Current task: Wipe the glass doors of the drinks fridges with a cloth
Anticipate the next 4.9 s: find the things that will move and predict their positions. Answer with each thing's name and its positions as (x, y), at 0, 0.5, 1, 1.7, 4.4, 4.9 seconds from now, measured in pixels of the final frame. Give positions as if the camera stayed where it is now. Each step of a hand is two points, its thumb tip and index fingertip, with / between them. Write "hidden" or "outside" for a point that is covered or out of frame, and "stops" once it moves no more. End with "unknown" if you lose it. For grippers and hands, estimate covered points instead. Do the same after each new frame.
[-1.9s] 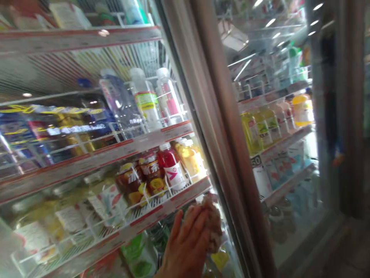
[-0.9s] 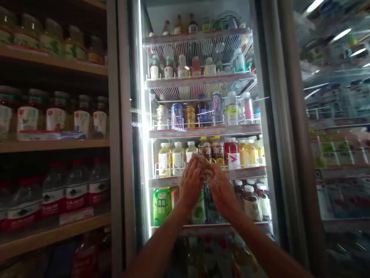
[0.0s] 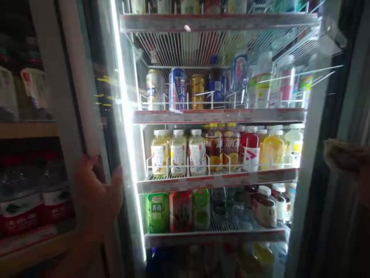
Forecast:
crumpled beige cloth: (269, 163) (218, 175) (151, 183) (183, 171) (251, 154) (224, 164)
left hand: (120, 166)/(95, 153) (142, 178)/(125, 158) (136, 193)/(129, 172) (190, 180)/(183, 156) (182, 172)/(177, 151) (241, 186)/(246, 160)

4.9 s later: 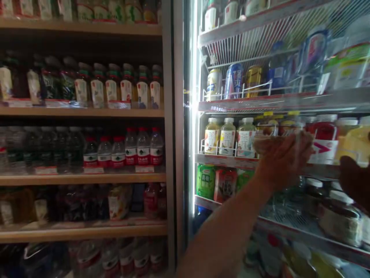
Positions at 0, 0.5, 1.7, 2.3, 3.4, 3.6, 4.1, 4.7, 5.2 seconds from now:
crumpled beige cloth: (276, 145) (277, 130) (198, 119) (276, 120) outside outside outside (316, 150) (266, 175)
left hand: (294, 162)/(305, 144) (287, 144)/(295, 127) (222, 132)/(222, 115) (279, 130)/(297, 115) outside outside outside (338, 187)/outside (270, 194)/(290, 189)

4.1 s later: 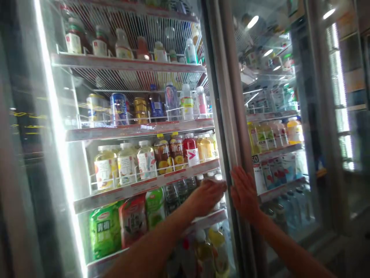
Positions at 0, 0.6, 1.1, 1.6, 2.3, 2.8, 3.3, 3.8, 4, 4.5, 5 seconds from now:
crumpled beige cloth: (212, 185) (180, 164) (156, 198) (123, 247) (44, 230) (75, 216) (91, 210) (113, 198) (98, 169) (154, 189) (183, 217)
left hand: (218, 199)/(224, 190) (193, 186)/(201, 175) (159, 215)/(171, 202) (126, 259)/(143, 244) (68, 254)/(83, 236) (89, 228)/(98, 214) (98, 213)/(111, 202) (121, 210)/(135, 199) (117, 187)/(124, 172) (157, 213)/(168, 201) (188, 230)/(196, 218)
right hand: (234, 185)/(233, 170) (225, 193)/(223, 178) (199, 200)/(196, 184) (183, 221)/(174, 207) (158, 231)/(145, 218) (158, 222)/(145, 209) (160, 215)/(148, 202) (168, 213)/(157, 199) (176, 208)/(168, 192) (196, 208)/(191, 192) (216, 208)/(212, 191)

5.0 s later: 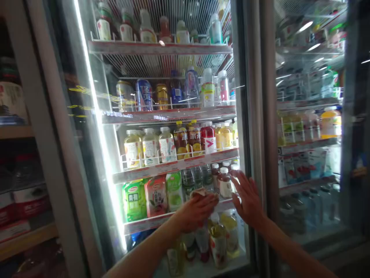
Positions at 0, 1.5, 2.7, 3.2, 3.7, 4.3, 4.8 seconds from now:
crumpled beige cloth: (201, 196) (231, 155) (186, 126) (169, 141) (175, 202) (131, 173) (119, 190)
left hand: (206, 208)/(214, 198) (236, 178)/(243, 170) (197, 152)/(205, 141) (180, 160)/(188, 150) (176, 208)/(188, 200) (144, 195)/(154, 188) (129, 201)/(137, 192)
right hand: (235, 191)/(232, 175) (263, 187)/(267, 170) (235, 169)/(238, 152) (224, 173)/(224, 156) (211, 184)/(209, 168) (194, 188)/(189, 173) (176, 192)/(166, 178)

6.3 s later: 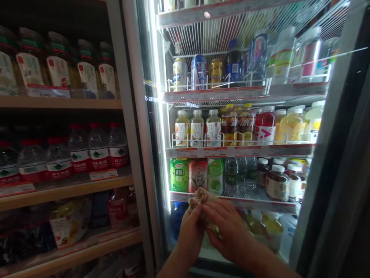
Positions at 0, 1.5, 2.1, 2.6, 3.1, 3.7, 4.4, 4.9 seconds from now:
crumpled beige cloth: (202, 204) (168, 183) (207, 187) (228, 189) (302, 185) (300, 183) (245, 179) (242, 174)
left hand: (202, 204)/(203, 200) (145, 199)/(142, 184) (181, 198)/(179, 183) (198, 192)/(197, 178) (200, 193)/(197, 178) (204, 193)/(197, 179) (203, 197)/(198, 181) (198, 187)/(189, 172)
right hand: (212, 220)/(201, 208) (171, 199)/(156, 193) (210, 197)/(199, 187) (228, 197)/(219, 185) (283, 194)/(294, 180) (285, 192)/(297, 178) (249, 192)/(249, 178) (247, 186)/(245, 172)

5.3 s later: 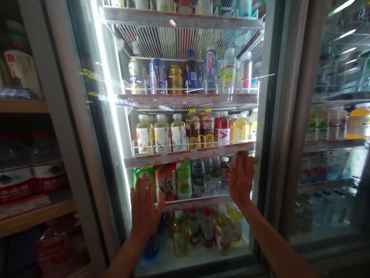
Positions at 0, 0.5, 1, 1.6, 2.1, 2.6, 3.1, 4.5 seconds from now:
crumpled beige cloth: (243, 161) (245, 152) (235, 149) (176, 176) (119, 196) (110, 180) (157, 137) (217, 126)
left hand: (163, 194)/(153, 179) (169, 188)/(158, 173) (155, 185)/(140, 169) (135, 194)/(123, 177) (89, 210)/(70, 193) (82, 198)/(58, 180) (103, 175)/(82, 155) (137, 148)/(120, 132)
right hand: (233, 172)/(238, 157) (235, 164)/(240, 149) (223, 163)/(227, 148) (180, 189)/(169, 178) (126, 202)/(106, 195) (116, 184)/(92, 178) (157, 150)/(143, 135) (216, 138)/(215, 120)

